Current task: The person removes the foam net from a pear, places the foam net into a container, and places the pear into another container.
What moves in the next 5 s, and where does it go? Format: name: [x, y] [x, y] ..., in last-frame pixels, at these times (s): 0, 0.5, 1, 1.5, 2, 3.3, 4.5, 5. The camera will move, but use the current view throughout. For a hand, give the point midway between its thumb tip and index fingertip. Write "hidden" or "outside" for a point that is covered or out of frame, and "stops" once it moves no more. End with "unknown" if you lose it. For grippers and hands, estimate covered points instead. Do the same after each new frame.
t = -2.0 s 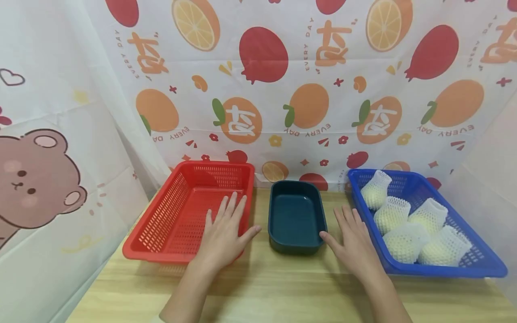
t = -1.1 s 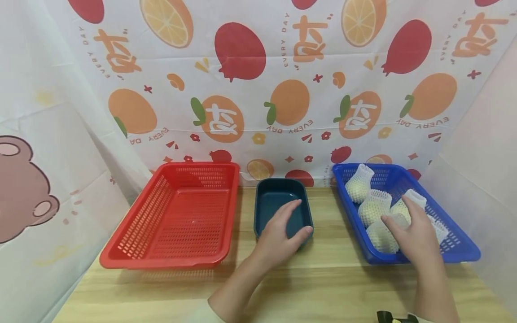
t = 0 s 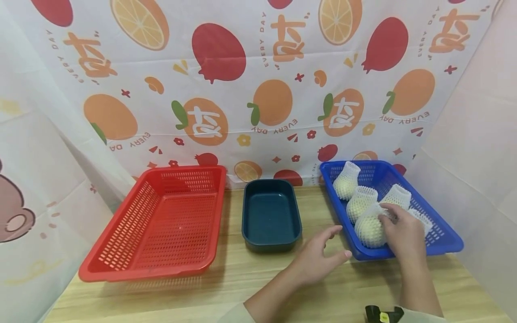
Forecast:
yellow pear: [370, 231] [362, 228] [312, 257] [274, 278] [267, 280] [270, 279] [268, 283] [268, 284]
white foam net: [372, 225] [365, 222] [317, 251] [279, 271] [271, 273] stops
left hand: [335, 238] [323, 226] [291, 238] [255, 257] [247, 261] [243, 259] [249, 267] [253, 270]
right hand: [370, 210] [367, 206] [306, 237] [265, 267] [256, 266] [257, 265] [260, 267] [261, 271]

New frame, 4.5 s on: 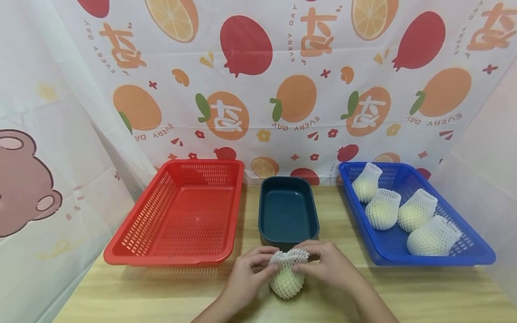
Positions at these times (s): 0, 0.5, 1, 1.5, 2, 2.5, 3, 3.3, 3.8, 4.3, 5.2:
white foam net: [288, 271] [287, 271] [288, 271] [288, 270] [288, 268] [288, 268] [289, 264] [288, 263] [290, 262] [293, 255] [295, 243]
left hand: [267, 263] [270, 266] [270, 266] [270, 264] [273, 267] [272, 268] [268, 264] [265, 266] [268, 267] [273, 263] [274, 252]
right hand: [278, 263] [279, 268] [279, 265] [280, 262] [279, 268] [281, 266] [282, 261] [282, 261] [279, 263] [278, 257] [276, 244]

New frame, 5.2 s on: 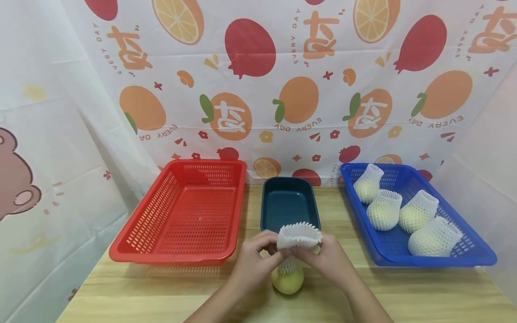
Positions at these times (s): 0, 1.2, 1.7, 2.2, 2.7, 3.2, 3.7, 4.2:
white foam net: [297, 242] [265, 204] [291, 202] [285, 209] [283, 210] [286, 210] [288, 221] [295, 221]
left hand: [276, 250] [260, 204] [266, 204] [282, 229] [282, 235] [279, 233] [284, 268] [284, 268]
right hand: [278, 242] [287, 215] [300, 205] [288, 215] [287, 216] [277, 234] [276, 235] [279, 230]

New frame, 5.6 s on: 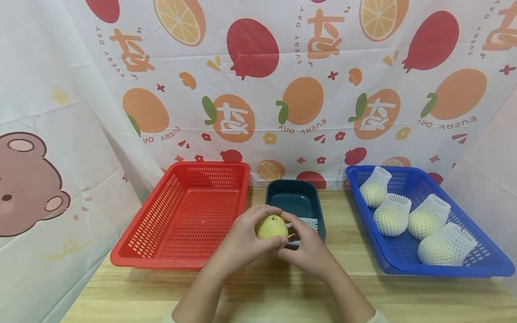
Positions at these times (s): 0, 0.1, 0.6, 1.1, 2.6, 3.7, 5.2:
yellow pear: [272, 231] [272, 231] [232, 212] [209, 229] [219, 244] [213, 246] [213, 246]
left hand: [271, 226] [271, 225] [229, 202] [209, 223] [213, 249] [265, 225] [276, 249]
right hand: [259, 230] [258, 230] [268, 230] [270, 235] [269, 243] [317, 217] [442, 235]

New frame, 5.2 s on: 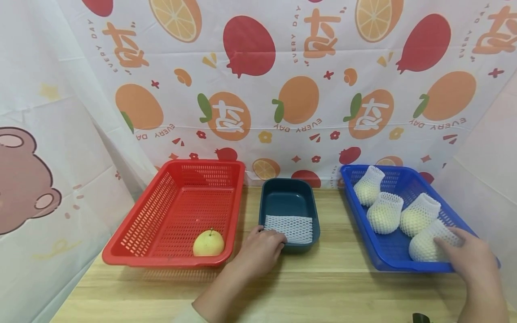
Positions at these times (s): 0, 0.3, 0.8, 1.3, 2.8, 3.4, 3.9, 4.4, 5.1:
yellow pear: [427, 248] [427, 248] [420, 231] [357, 239] [294, 285] stops
white foam net: [433, 241] [433, 241] [425, 226] [362, 232] [294, 277] [295, 279] [296, 274] [301, 265] [305, 246]
left hand: [271, 247] [271, 247] [281, 240] [302, 245] [278, 277] [278, 277] [288, 266] [290, 256] [289, 251]
right hand: [433, 232] [436, 232] [432, 216] [359, 223] [279, 267] [287, 273] [286, 262] [284, 260] [290, 252]

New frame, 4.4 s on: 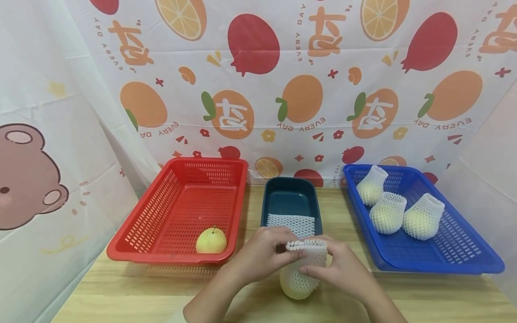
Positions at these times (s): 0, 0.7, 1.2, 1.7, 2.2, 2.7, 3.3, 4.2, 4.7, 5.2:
white foam net: [304, 264] [308, 245] [310, 232] [319, 222] [304, 203] [295, 197] [294, 194] [288, 203] [287, 197] [286, 209]
left hand: [292, 254] [292, 250] [292, 246] [294, 275] [293, 277] [295, 278] stops
right hand: [286, 258] [292, 250] [302, 240] [310, 229] [301, 208] [294, 199] [295, 196] [288, 201] [282, 203] [280, 217]

